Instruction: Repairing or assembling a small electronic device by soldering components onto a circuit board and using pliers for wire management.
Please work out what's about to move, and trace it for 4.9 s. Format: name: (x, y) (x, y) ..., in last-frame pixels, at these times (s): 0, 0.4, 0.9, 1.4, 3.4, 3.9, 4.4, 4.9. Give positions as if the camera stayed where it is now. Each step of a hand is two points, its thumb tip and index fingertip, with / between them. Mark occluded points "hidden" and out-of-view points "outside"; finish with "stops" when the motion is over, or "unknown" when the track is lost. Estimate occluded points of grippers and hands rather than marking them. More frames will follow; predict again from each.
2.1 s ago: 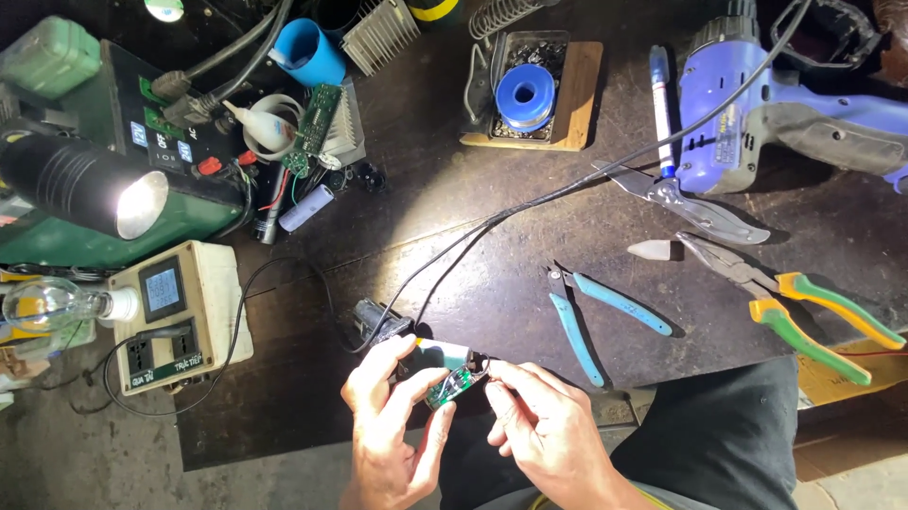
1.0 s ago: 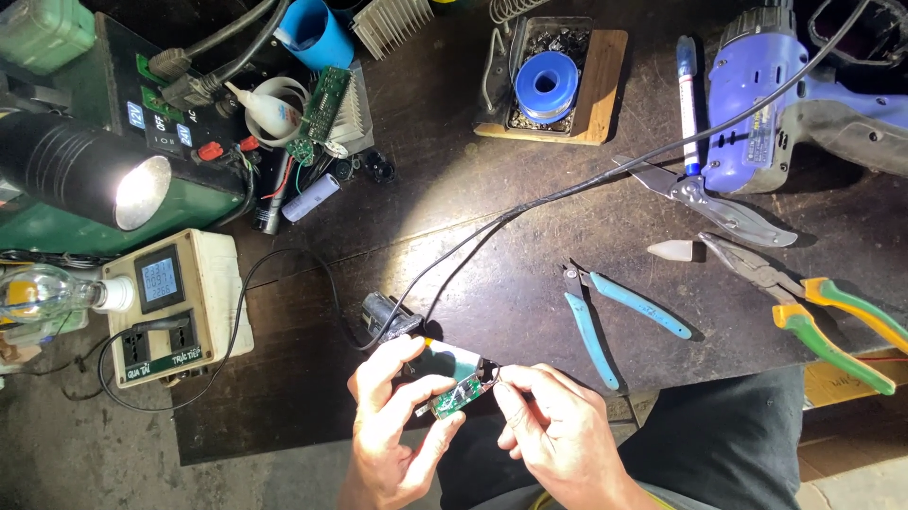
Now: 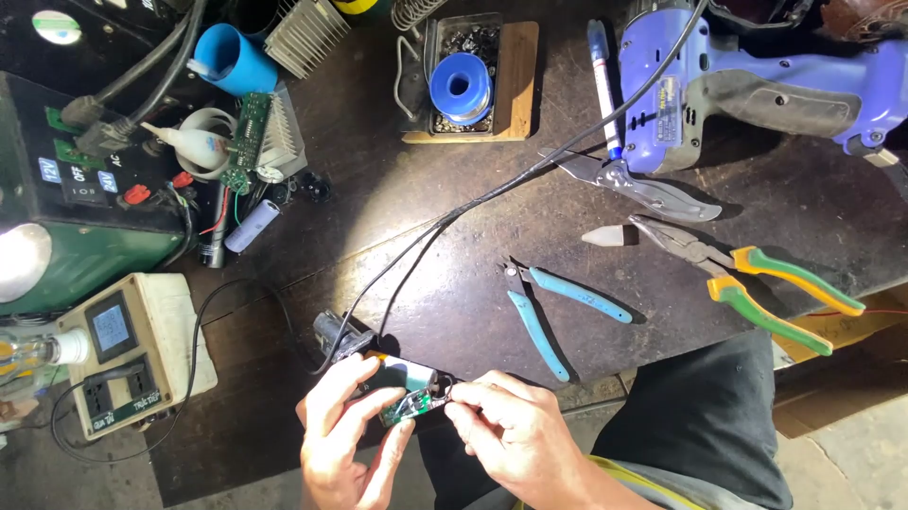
small device with black housing, battery and green circuit board: (399, 377) (397, 377) (384, 370) (391, 367) (387, 366) (386, 359) (375, 370) (381, 368)
left hand: (408, 418)/(395, 389) (408, 420)/(395, 388) (347, 441)/(316, 419) (395, 404)/(386, 389) (367, 411)/(361, 405) (400, 414)/(392, 395) (374, 417)/(349, 402) (416, 412)/(403, 390)

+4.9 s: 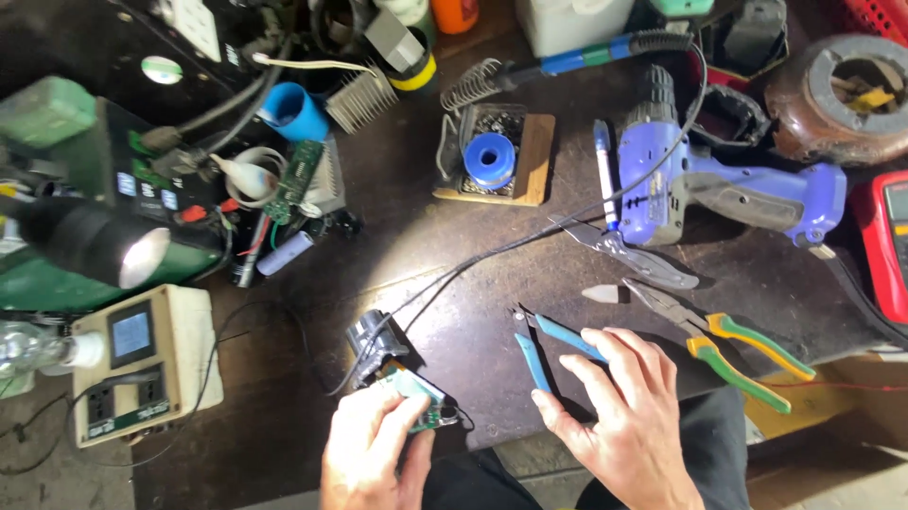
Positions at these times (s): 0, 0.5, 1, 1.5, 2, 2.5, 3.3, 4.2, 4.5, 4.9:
small device with black housing, battery and green circuit board: (402, 378) (408, 382) (409, 384) (412, 384) (415, 382) (416, 383) (398, 404) (403, 403) (403, 396) (412, 384)
left hand: (428, 422)/(420, 398) (440, 420)/(423, 393) (430, 430)/(418, 405) (431, 432)/(418, 407) (430, 430)/(421, 402) (430, 427)/(421, 403) (395, 460)/(377, 445) (403, 455)/(393, 449) (412, 447)/(401, 438) (410, 437)/(398, 416)
right hand: (536, 393)/(567, 363) (544, 369)/(570, 336) (549, 365)/(574, 335) (556, 363)/(578, 333) (555, 363)/(578, 336) (556, 362)/(578, 334) (430, 431)/(409, 381) (402, 439)/(400, 385) (408, 435)/(403, 374) (419, 402)/(412, 337)

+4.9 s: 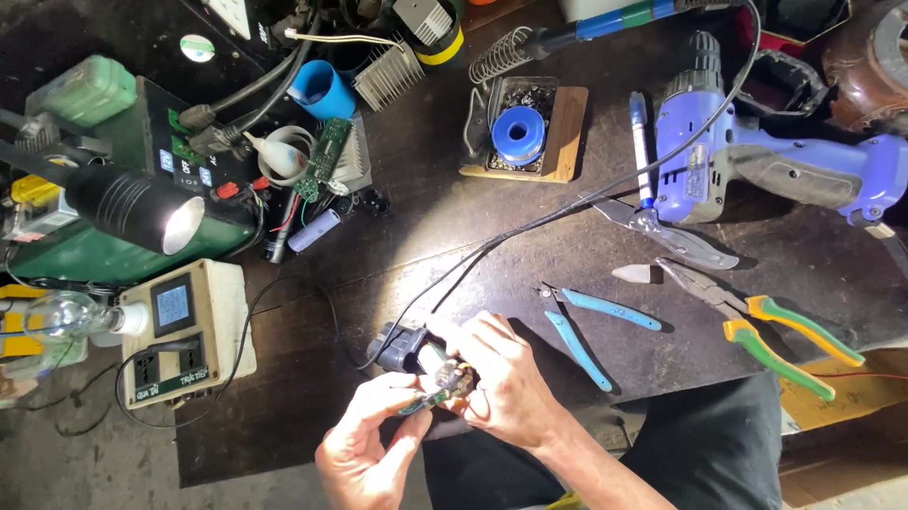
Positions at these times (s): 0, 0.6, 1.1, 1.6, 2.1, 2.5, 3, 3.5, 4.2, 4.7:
blue and green soldering iron: (599, 25) (599, 25) (599, 25) (599, 25) (599, 25) (599, 22) (634, 279) (538, 290) (549, 286) (548, 284)
left hand: (430, 415)/(418, 395) (467, 378)/(445, 327) (460, 383)/(465, 358) (450, 395)/(449, 387) (456, 386)/(442, 383) (453, 388)/(443, 383) (452, 384)/(443, 379) (456, 384)/(449, 384) (463, 385)/(453, 391) (468, 385)/(459, 393)
right hand: (440, 382)/(433, 317) (494, 407)/(505, 374) (670, 392)/(680, 384) (673, 278)/(662, 244) (626, 24)/(622, 55) outside (627, 291)/(639, 246) (501, 301)/(511, 280) (512, 297)/(536, 272) (507, 290)/(534, 273)

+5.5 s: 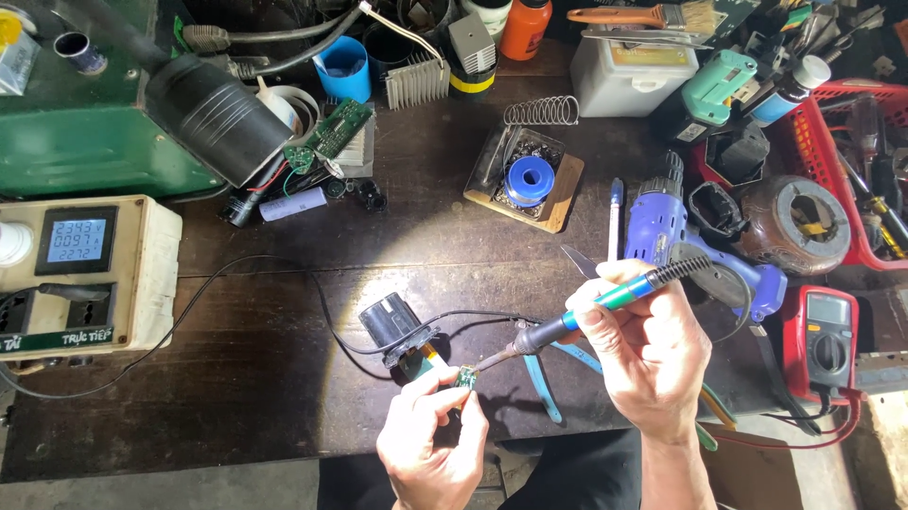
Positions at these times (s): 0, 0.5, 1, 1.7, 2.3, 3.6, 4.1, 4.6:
small device with black housing, battery and green circuit board: (426, 358) (432, 356) (433, 357) (434, 356) (433, 356) (452, 365) (449, 371) (459, 351)
blue and green soldering iron: (590, 307) (639, 328) (604, 364) (603, 365) (661, 361) (722, 120) (655, 95) (653, 107)
left hand: (471, 394)/(467, 396) (465, 417)/(460, 417) stops
right hand: (584, 312)/(602, 275) (657, 327)/(667, 287) (621, 382)/(631, 342) (615, 380)/(626, 344) (679, 377)/(705, 340) (753, 97)/(765, 100) (665, 80)/(660, 73) (513, 385)/(516, 356)

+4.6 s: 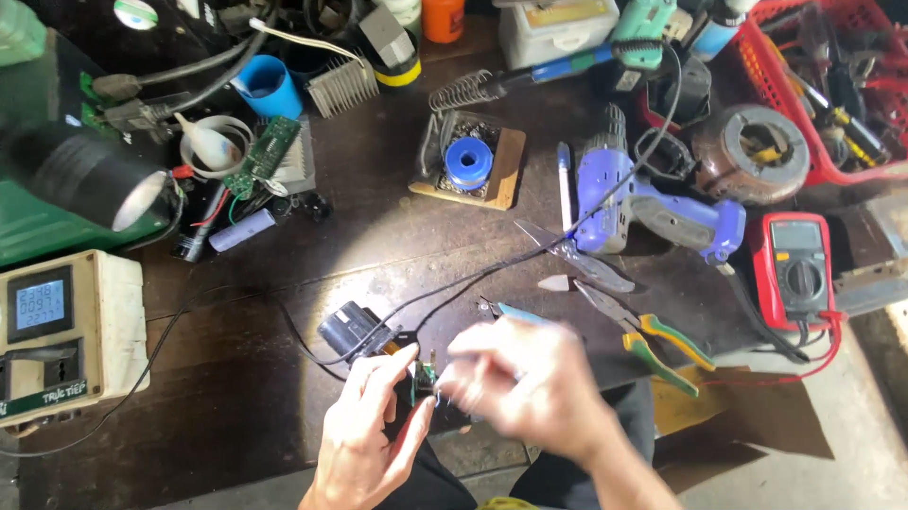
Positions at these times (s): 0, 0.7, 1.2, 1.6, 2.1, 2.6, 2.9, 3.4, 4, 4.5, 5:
small device with black housing, battery and green circuit board: (390, 353) (439, 358) (435, 359) (414, 370) (424, 377) (431, 373) (439, 367) (458, 361) (474, 356) stops
blue-handled flush cutters: (515, 316) (515, 316) (515, 316) (515, 316) (515, 316) (515, 316) (515, 316) (522, 333) (549, 417) (493, 432) (497, 435)
left hand: (424, 408)/(412, 351) (412, 398)/(404, 386) (413, 400)/(405, 378) (380, 430)/(366, 424) (377, 424)/(374, 411) (398, 421)/(402, 405) (407, 411)/(410, 396) (428, 414)/(429, 398) (423, 409)/(433, 396) stops
right hand: (453, 376)/(455, 346) (487, 394)/(489, 404) (484, 399)/(502, 364) (461, 415)/(472, 361) (436, 408)/(405, 373) (440, 393)/(410, 368) (449, 393)/(422, 345) (516, 365)/(554, 314) (541, 408)/(540, 402) (510, 436)/(488, 464) (513, 434)/(489, 464)

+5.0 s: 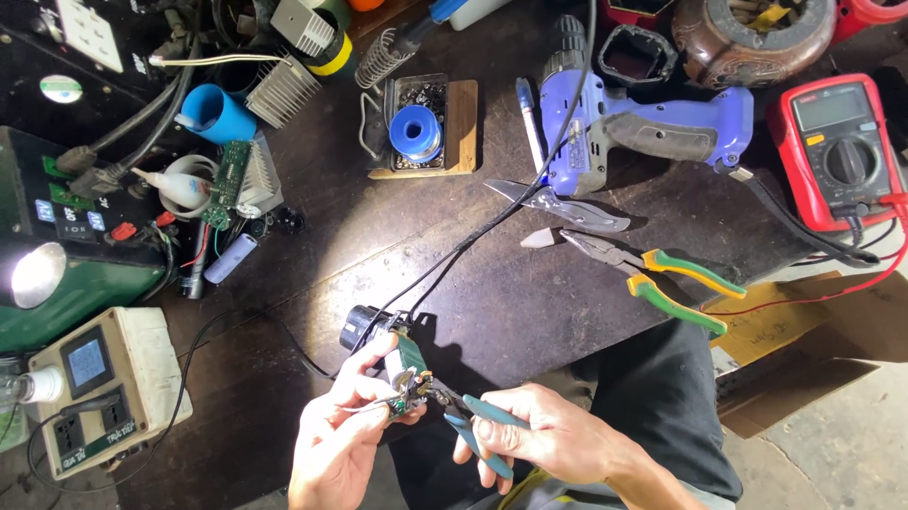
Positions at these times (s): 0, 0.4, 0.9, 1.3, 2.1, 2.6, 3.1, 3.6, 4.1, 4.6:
blue-handled flush cutters: (477, 422) (466, 429) (456, 429) (452, 428) (467, 427) (464, 429) (462, 427) (460, 426) (468, 417) (457, 422)
left hand: (383, 412)/(402, 402) (378, 405)/(396, 399) (383, 407)/(396, 401) (385, 409)/(397, 399) (372, 384)/(402, 386) (405, 392)/(423, 363) (399, 395)/(418, 361) (407, 400)/(422, 359) (408, 389)/(424, 359) (407, 395)/(417, 356)
right hand: (472, 427)/(463, 457) (460, 433)/(449, 465) (449, 428)/(446, 464) (443, 425)/(450, 465) (446, 420)/(469, 464) (444, 426)/(468, 472) (446, 426)/(466, 473) (450, 417)/(471, 470) (453, 421)/(473, 463) (449, 416)/(463, 475)

